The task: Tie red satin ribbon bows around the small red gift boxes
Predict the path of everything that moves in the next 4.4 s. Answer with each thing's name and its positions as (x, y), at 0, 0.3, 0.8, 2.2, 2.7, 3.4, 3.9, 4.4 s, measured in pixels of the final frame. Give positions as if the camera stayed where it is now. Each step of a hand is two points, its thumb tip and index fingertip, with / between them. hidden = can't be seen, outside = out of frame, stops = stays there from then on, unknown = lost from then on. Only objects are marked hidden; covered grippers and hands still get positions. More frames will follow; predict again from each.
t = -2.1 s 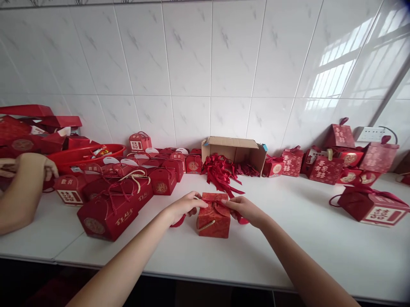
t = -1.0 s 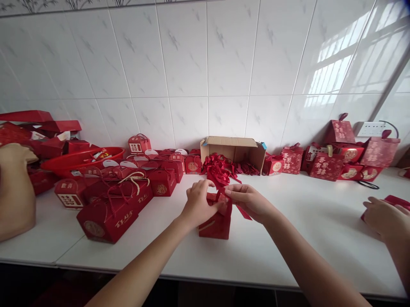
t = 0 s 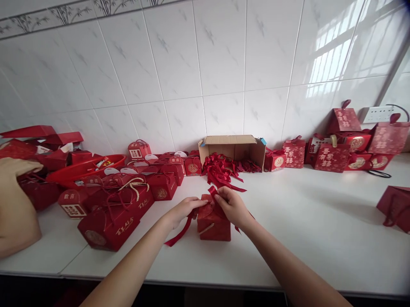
small red patterned gift box: (214, 222) (215, 222) (214, 221) (215, 221) (212, 233) (209, 241) stops
red satin ribbon: (213, 195) (210, 197) (216, 190) (215, 197) (214, 211) (211, 218) stops
left hand: (209, 201)/(204, 206) (205, 193)/(194, 203) (218, 176)/(220, 172) (211, 198)/(208, 198) (208, 209)/(211, 209) (203, 212)/(208, 213) (203, 213)/(208, 213) (200, 211)/(202, 212)
right hand: (215, 195)/(216, 200) (216, 197)/(217, 200) (211, 196)/(224, 207) (214, 201)/(212, 209) (221, 207)/(218, 202) (218, 219)/(211, 207) (221, 213)/(204, 215) (218, 217)/(205, 226)

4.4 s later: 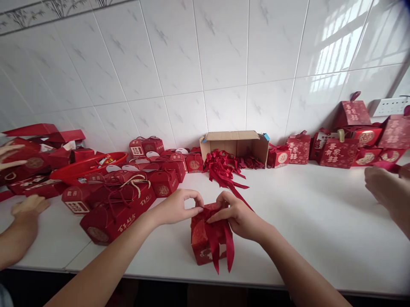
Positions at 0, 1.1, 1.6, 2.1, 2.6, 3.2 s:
left hand: (201, 208)/(203, 210) (211, 201)/(202, 210) (212, 204)/(201, 211) (213, 208)/(210, 212) (214, 211)/(208, 212) (214, 217)/(212, 215)
right hand: (220, 214)/(206, 224) (219, 212)/(214, 212) (213, 210)/(217, 211) (217, 207)/(222, 212) (226, 201)/(232, 205) (223, 202)/(230, 202)

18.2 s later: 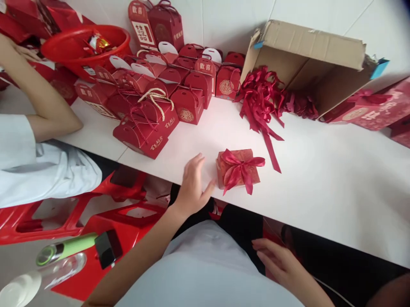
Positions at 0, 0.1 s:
left hand: (208, 180)/(203, 160) (217, 181)/(214, 161)

